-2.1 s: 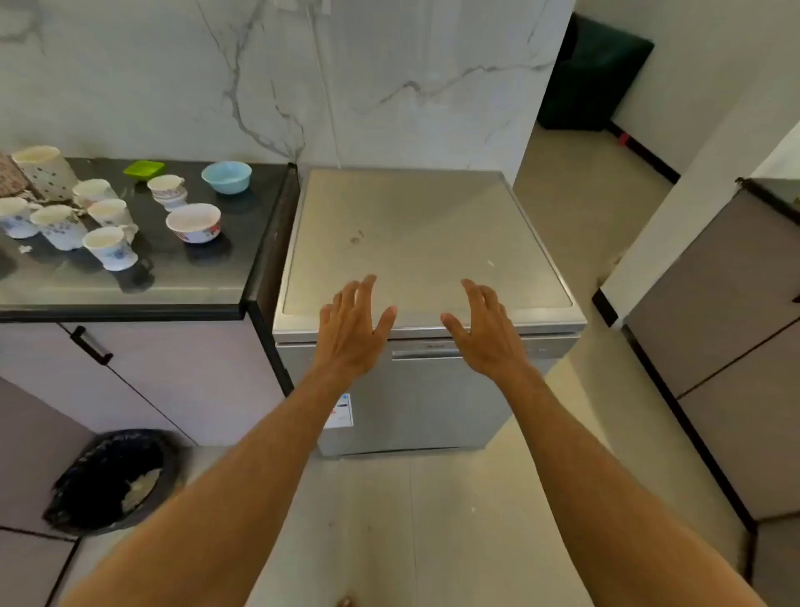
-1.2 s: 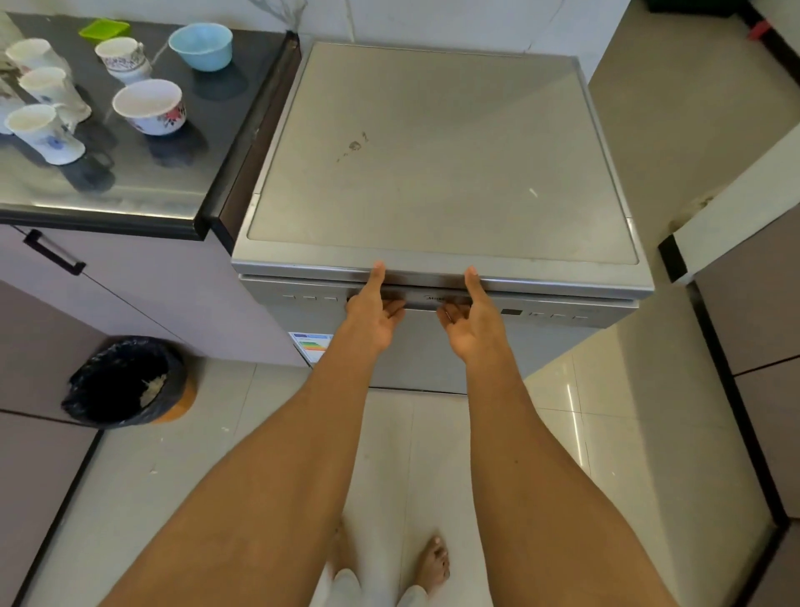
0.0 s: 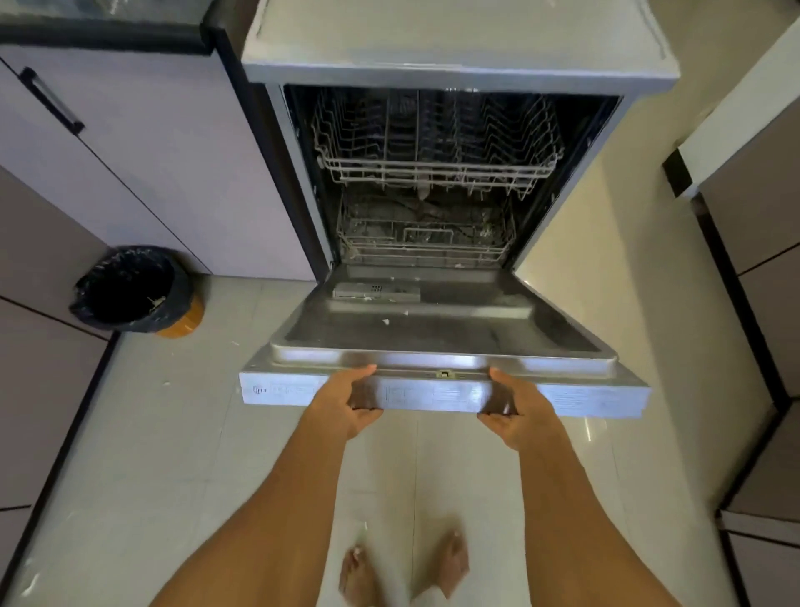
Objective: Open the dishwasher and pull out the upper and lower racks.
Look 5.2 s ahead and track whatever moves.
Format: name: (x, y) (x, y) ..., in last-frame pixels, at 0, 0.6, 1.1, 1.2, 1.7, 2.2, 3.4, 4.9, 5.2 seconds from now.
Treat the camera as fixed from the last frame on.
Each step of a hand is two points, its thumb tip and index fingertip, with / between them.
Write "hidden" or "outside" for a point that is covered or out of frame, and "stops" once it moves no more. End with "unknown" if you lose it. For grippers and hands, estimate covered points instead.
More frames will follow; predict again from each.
silver dishwasher door: (438, 335) (427, 380) (421, 386) (422, 387) (422, 385) (422, 398) stops
lower wire dishwasher rack: (425, 228) (425, 228) (425, 228) (425, 228) (425, 228) (425, 228) (425, 228) (425, 256) (424, 284)
left hand: (382, 371)/(372, 381) (380, 483)/(372, 488) (381, 498)/(370, 507) (380, 500)/(373, 509) (383, 496)/(373, 506) (385, 469)/(380, 476) (400, 291)/(399, 290) (410, 296)/(412, 297) (410, 346)/(410, 350)
right hand: (487, 371)/(487, 376) (463, 485)/(472, 487) (449, 498)/(472, 503) (448, 497)/(469, 500) (445, 498)/(459, 503) (437, 490)/(448, 490) (457, 301)/(460, 298) (448, 298)/(444, 302) (448, 354)/(444, 354)

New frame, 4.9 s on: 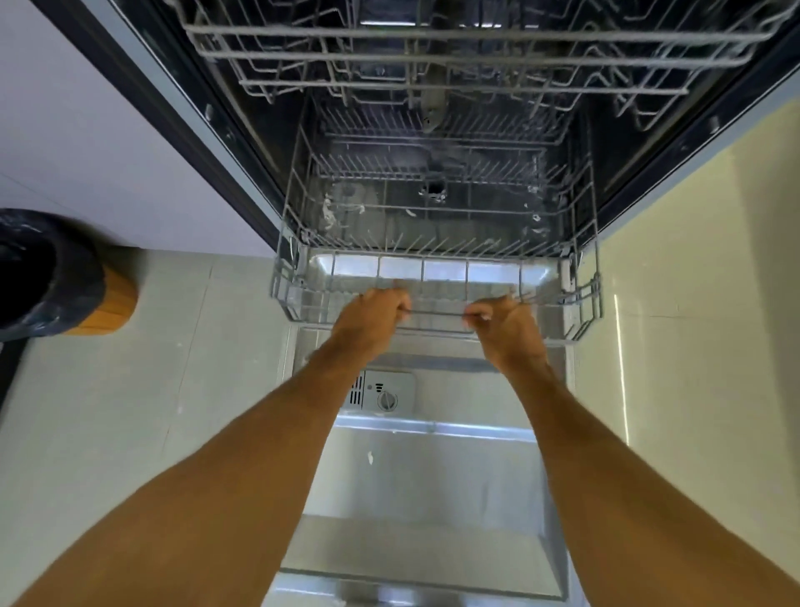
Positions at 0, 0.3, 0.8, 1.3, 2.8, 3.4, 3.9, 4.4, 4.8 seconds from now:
lower wire dishwasher rack: (438, 225) (433, 273) (433, 361) (432, 405) stops
upper wire dishwasher rack: (462, 44) (462, 44) (462, 44) (462, 44) (457, 98) (461, 151) (453, 230) (449, 330) (443, 349)
left hand: (402, 312)/(407, 314) (397, 411)/(398, 416) (389, 562)/(387, 563) (387, 545)/(389, 553) (350, 238)/(363, 240) (345, 409)/(358, 414) (334, 577)/(356, 551) outside outside
right hand: (472, 314)/(465, 321) (467, 420)/(460, 419) (464, 575)/(460, 568) (461, 584)/(470, 556) (563, 253)/(548, 237) (597, 429)/(582, 402) outside/(589, 564) outside outside

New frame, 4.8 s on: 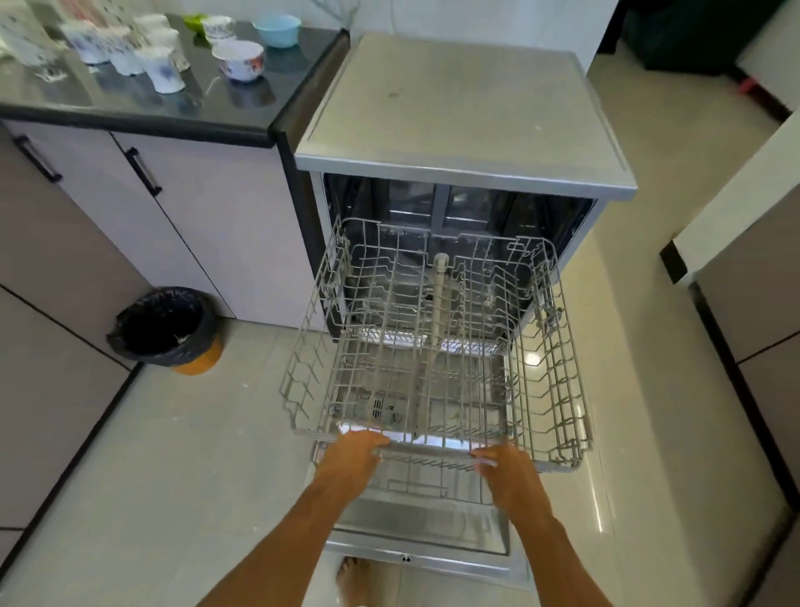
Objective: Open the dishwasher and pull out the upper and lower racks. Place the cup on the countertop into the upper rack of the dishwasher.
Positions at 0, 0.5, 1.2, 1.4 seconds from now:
upper wire dishwasher rack: (435, 340) (447, 312) stops
left hand: (372, 450)/(389, 439) (307, 369)/(312, 370) outside (10, 125)/(17, 116)
right hand: (481, 462)/(474, 463) (401, 379)/(406, 401) (109, 147)/(129, 147) (102, 117)/(120, 115)

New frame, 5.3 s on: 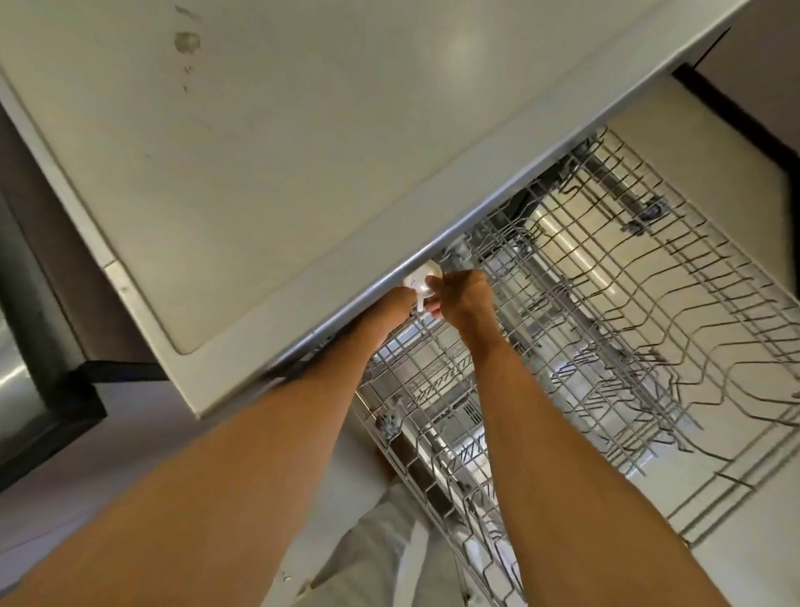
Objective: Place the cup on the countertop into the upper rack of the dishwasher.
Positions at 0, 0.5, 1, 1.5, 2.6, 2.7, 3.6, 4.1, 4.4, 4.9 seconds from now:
white cup with brown floral band: outside outside outside outside outside outside outside (142, 367) (387, 346) (452, 344)
right hand: (427, 281)/(432, 284) (428, 300)/(425, 289) (421, 344)/(420, 325) (263, 509)/(260, 478) outside outside outside (82, 554)/(70, 411) (400, 451)/(403, 369) (477, 380)/(465, 340)

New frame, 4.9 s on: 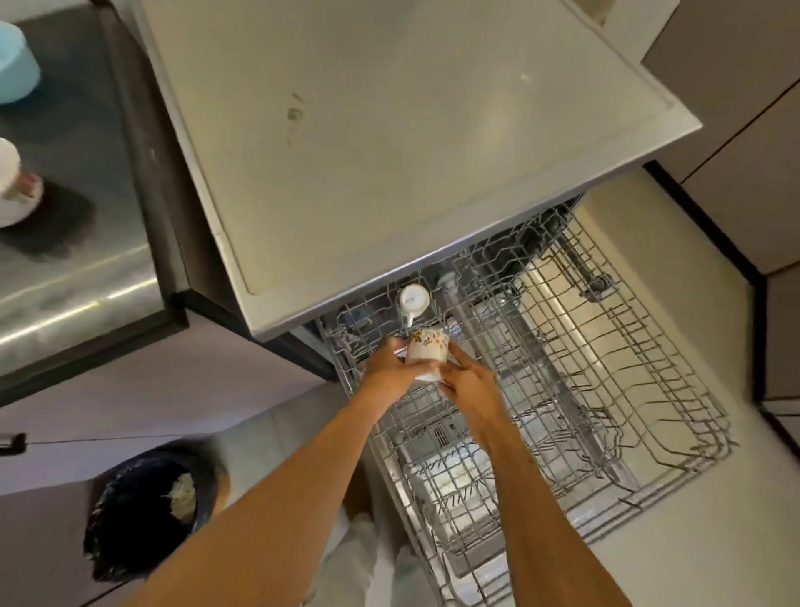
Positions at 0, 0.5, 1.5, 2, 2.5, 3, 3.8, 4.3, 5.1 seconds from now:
white cup with brown floral band: (428, 352) (431, 336) stops
left hand: (440, 364)/(412, 348) (434, 352)/(427, 327) (421, 372)/(411, 323) (327, 425)/(315, 375) outside outside outside outside (69, 382)/(45, 310)
right hand: (438, 374)/(436, 343) (439, 339)/(442, 341) (437, 355)/(436, 348) (325, 404)/(314, 398) outside outside outside outside (57, 368)/(58, 304)

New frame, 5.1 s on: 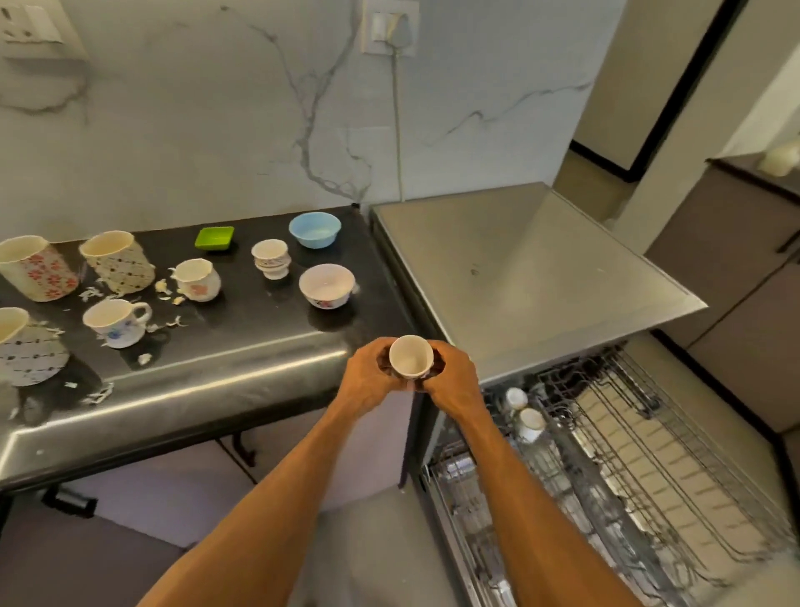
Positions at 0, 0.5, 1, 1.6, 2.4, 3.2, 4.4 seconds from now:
small white cup with floral print: (411, 358) (577, 435) (595, 447) (570, 446) (563, 444) (607, 460) hidden
left hand: (421, 388)/(406, 350) (588, 460)/(563, 434) (593, 453)/(585, 452) (568, 461)/(568, 446) (563, 469)/(565, 445) (507, 459)/(496, 430) (263, 322)/(245, 293)
right hand: (416, 380)/(419, 347) (581, 467)/(576, 432) (593, 476)/(589, 457) (567, 452)/(568, 462) (569, 469)/(559, 465) (506, 452)/(495, 446) (283, 296)/(284, 271)

